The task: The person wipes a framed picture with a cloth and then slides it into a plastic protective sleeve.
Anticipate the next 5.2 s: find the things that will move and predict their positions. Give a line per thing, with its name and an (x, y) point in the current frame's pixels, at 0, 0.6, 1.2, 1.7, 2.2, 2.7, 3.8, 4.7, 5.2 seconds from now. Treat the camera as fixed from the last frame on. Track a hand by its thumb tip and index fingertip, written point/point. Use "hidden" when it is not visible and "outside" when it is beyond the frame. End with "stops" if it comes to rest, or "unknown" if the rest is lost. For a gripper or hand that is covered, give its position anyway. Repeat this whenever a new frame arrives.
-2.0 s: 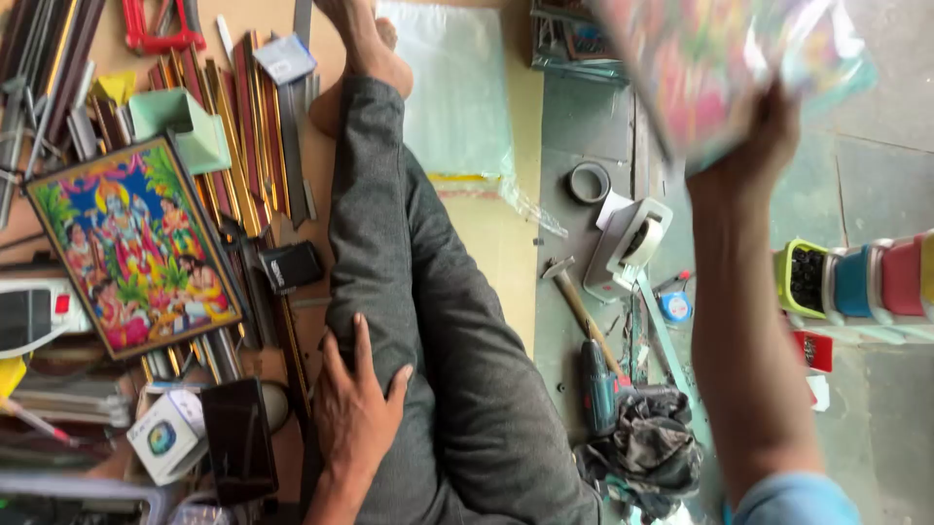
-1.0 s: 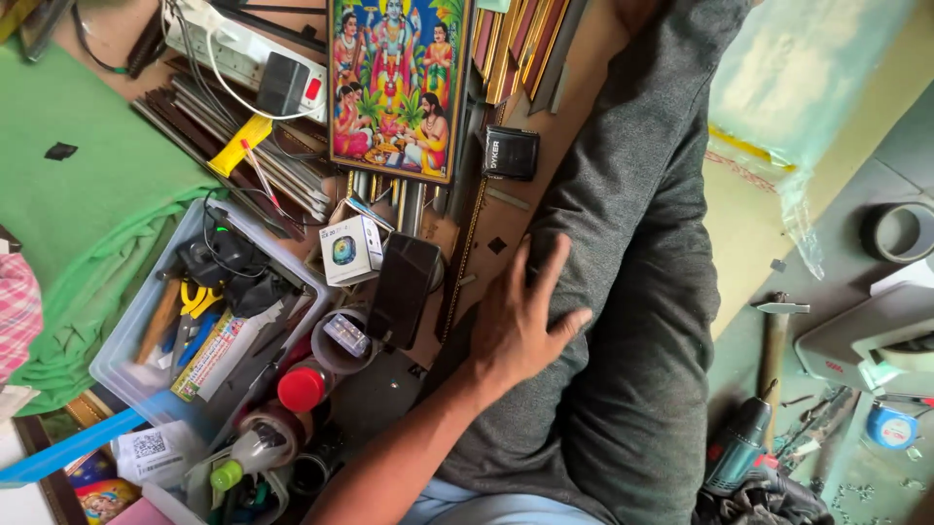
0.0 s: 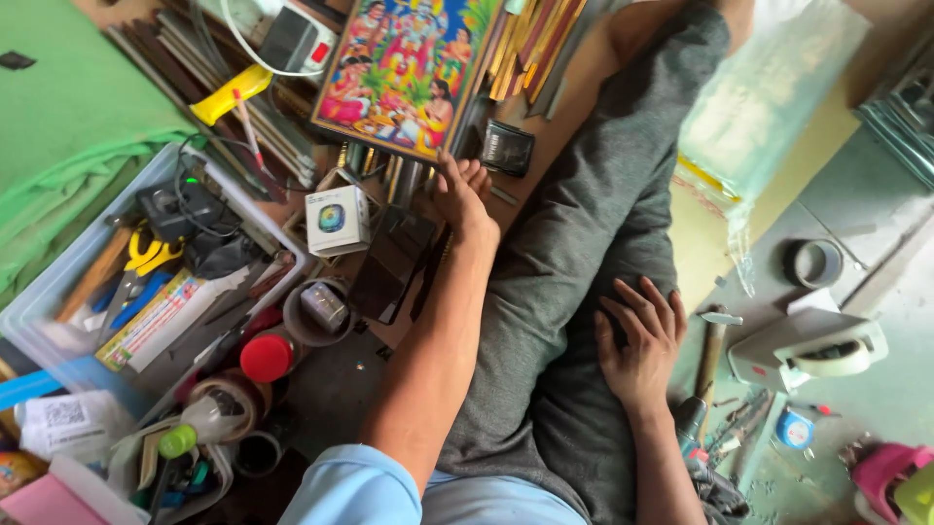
framed deity picture: (406, 61) (396, 70) (498, 140) (649, 332) (630, 328) (611, 330) (753, 404) (585, 346) (577, 339)
dark wiping cloth: (718, 499) (718, 499) outside outside (582, 357) (679, 358) outside (569, 303) hidden
left hand: (438, 154)/(460, 161) (411, 142)/(425, 136) (478, 187)/(478, 169) (504, 352)/(518, 375) (471, 368)/(459, 404) (495, 365)/(499, 388) (537, 393)/(544, 371) (466, 321)/(477, 304) (463, 312)/(476, 297)
right hand: (599, 314)/(603, 298) (627, 350)/(634, 330) outside outside (513, 406)/(512, 346) (670, 348)/(690, 312) outside/(653, 514) (581, 301)/(578, 277) unknown

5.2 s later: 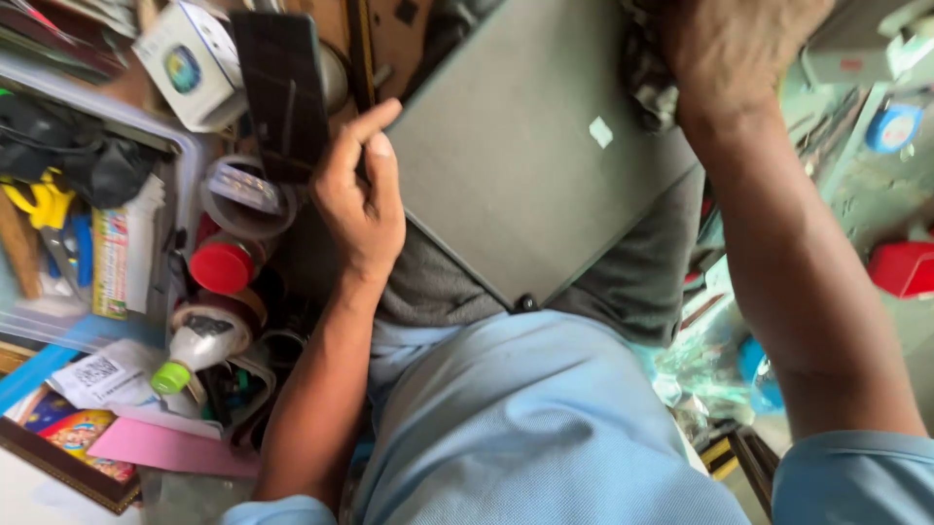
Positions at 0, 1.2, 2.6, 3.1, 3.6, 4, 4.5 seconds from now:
framed deity picture: (537, 131) hidden (556, 51) (543, 59) (555, 58) (568, 24) (572, 16)

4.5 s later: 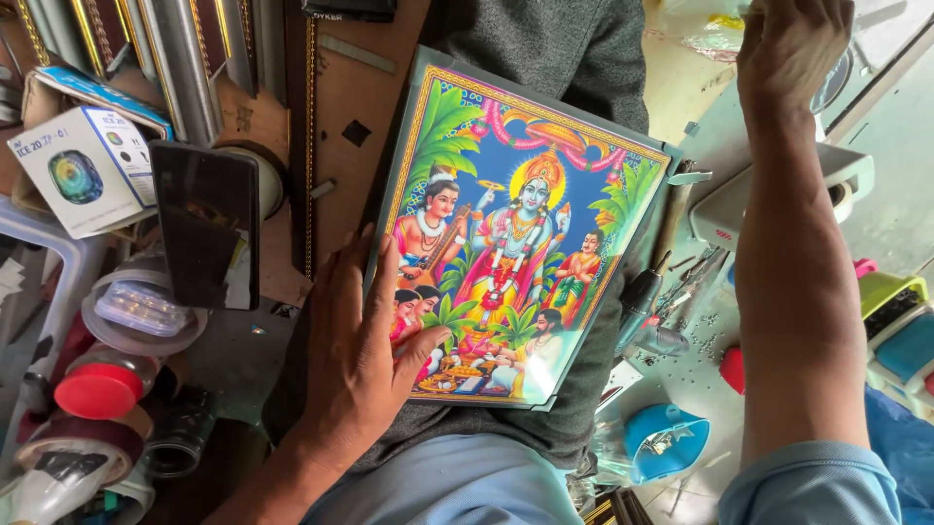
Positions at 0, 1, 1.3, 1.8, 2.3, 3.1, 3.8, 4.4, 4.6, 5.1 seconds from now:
framed deity picture: (518, 236) (513, 244) (502, 252) (525, 322) stops
clear plastic sleeve: hidden (747, 65) (758, 121) (797, 230) (652, 352) (626, 339) (526, 363) (730, 229) stops
clear plastic sleeve: hidden hidden hidden hidden hidden hidden (718, 97) (764, 152) (773, 260) (519, 404)
pack of plastic sleeves: (708, 22) (738, 17) (738, 17) (738, 17) (738, 17) (738, 17) hidden hidden hidden hidden
left hand: (443, 333)/(383, 237) (442, 327)/(373, 237) (440, 344)/(381, 251) (507, 430)/(504, 371) outside/(615, 465) (531, 488)/(522, 489) (415, 451)/(401, 431) (388, 460)/(346, 387) (544, 459)/(588, 406) (417, 381)/(330, 226)
right hand: (772, 12)/(763, 24) (818, 43)/(817, 30) (857, 107)/(850, 109) outside (598, 514)/(646, 524) (590, 492)/(598, 486) (747, 144)/(800, 120) (802, 176)/(805, 161) (762, 290)/(767, 281) (524, 490)/(487, 473)

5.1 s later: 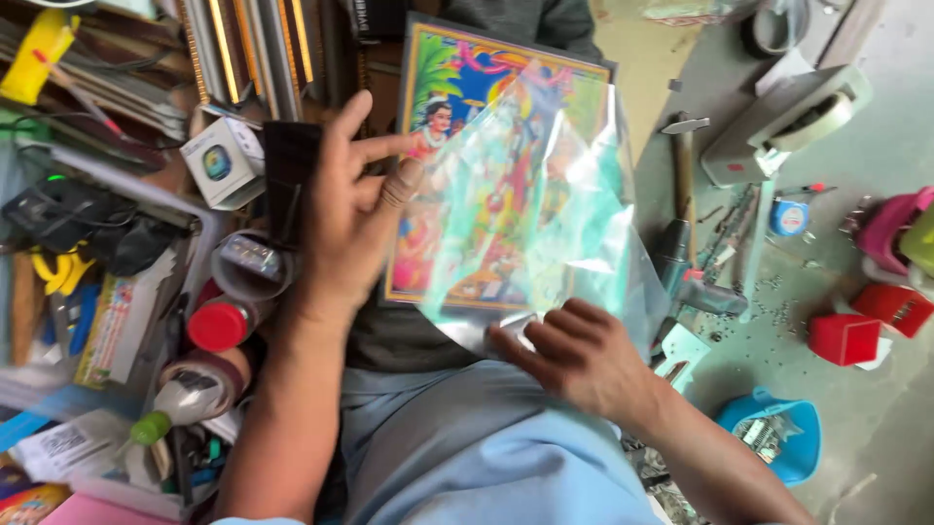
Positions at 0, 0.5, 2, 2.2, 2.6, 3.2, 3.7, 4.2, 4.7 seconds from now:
clear plastic sleeve: (504, 233) (539, 260) (578, 332) (585, 319) (557, 266) (538, 279) (518, 297) (583, 209) (756, 212)
left hand: (411, 173)/(357, 96) (417, 218)/(413, 165) (360, 294)/(345, 286) (386, 236)/(378, 236) (385, 256)/(374, 231) (380, 267)/(376, 263) (349, 273)/(356, 279) (540, 126)/(547, 132) (654, 2)/outside
right hand: (536, 351)/(495, 321) (660, 318)/(666, 290) (813, 358)/(819, 346) (786, 295)/(768, 285) (682, 279)/(690, 281) (671, 296)/(675, 280) (677, 300)/(679, 313) (575, 329)/(619, 230) (721, 242)/(762, 205)

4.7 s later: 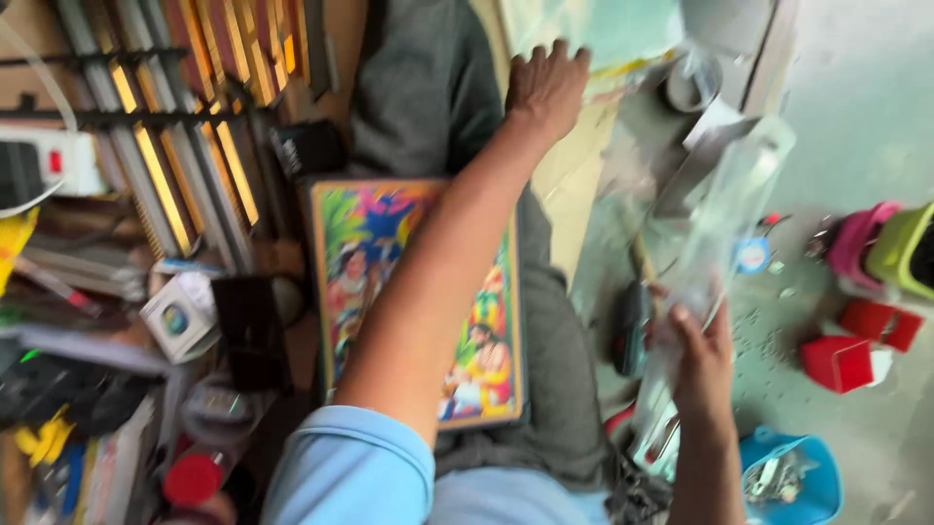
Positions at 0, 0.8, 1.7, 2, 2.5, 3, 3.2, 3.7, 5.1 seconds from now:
framed deity picture: (423, 303) (423, 303) (423, 303) (423, 303) (423, 303) (410, 329) (428, 348) (435, 353) (422, 309)
clear plastic sleeve: (642, 182) (642, 182) (642, 182) (642, 182) (638, 201) (811, 235) (805, 231) (654, 241) (534, 289)
clear plastic sleeve: (712, 277) (598, 180) (615, 69) hidden hidden hidden hidden hidden hidden
pack of plastic sleeves: (598, 36) (589, 40) (560, 13) (546, 0) (571, 47) stops
left hand: (573, 82)/(583, 45) (561, 51)/(568, 25) (569, 58)/(578, 47) (579, 45)/(588, 28) (421, 152)/(408, 124) (370, 220)/(355, 181) (393, 229)/(379, 194) (416, 235)/(403, 209) (496, 285)/(510, 219)
right hand: (681, 313)/(719, 266) (582, 207)/(599, 167) (601, 68)/(606, 63) (623, 134)/(639, 116) (663, 180)/(661, 150) (843, 177)/(846, 177) (897, 186)/(907, 228) (613, 248)/(637, 237) (546, 306)/(581, 323)

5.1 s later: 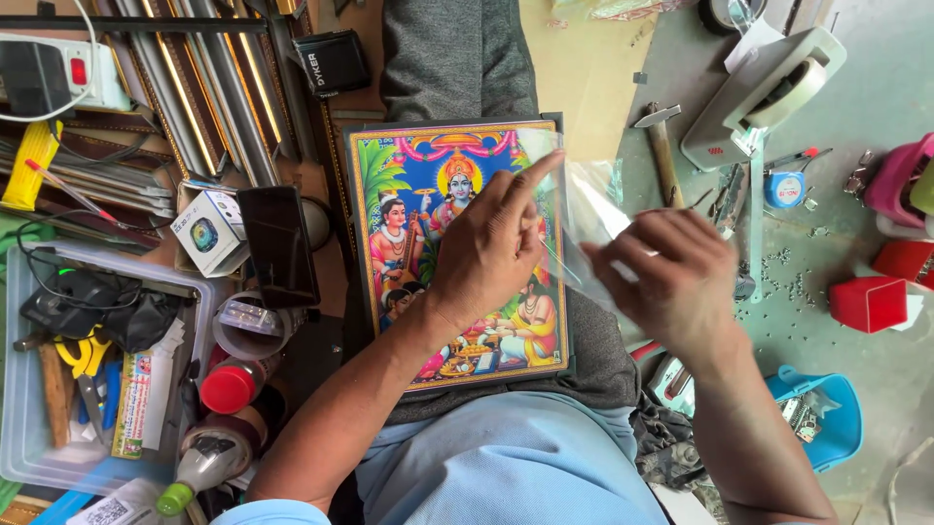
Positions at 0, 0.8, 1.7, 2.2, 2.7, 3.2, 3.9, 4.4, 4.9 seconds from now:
framed deity picture: (457, 255) (457, 255) (457, 255) (457, 255) (451, 257) (458, 243) (455, 247) (475, 233) (478, 232)
clear plastic sleeve: (584, 219) (504, 123) (461, 21) (430, 52) (351, 69) (299, 45) (388, 28) (429, 102) (469, 169)
left hand: (536, 228)/(556, 153) (482, 144)/(475, 132) (376, 84)/(354, 71) (307, 64)/(285, 48) (305, 73)/(275, 56) (293, 97)/(287, 95) (295, 113)/(288, 115) (341, 222)/(334, 224) (365, 319)/(355, 318)
right hand: (590, 246)/(628, 262) (611, 235)/(622, 242) (578, 133)/(593, 134) (595, 188)/(616, 169) (581, 137)/(558, 138) (568, 130)/(548, 131) (557, 112)/(544, 116) (576, 200)/(568, 204) (580, 299)/(574, 304)

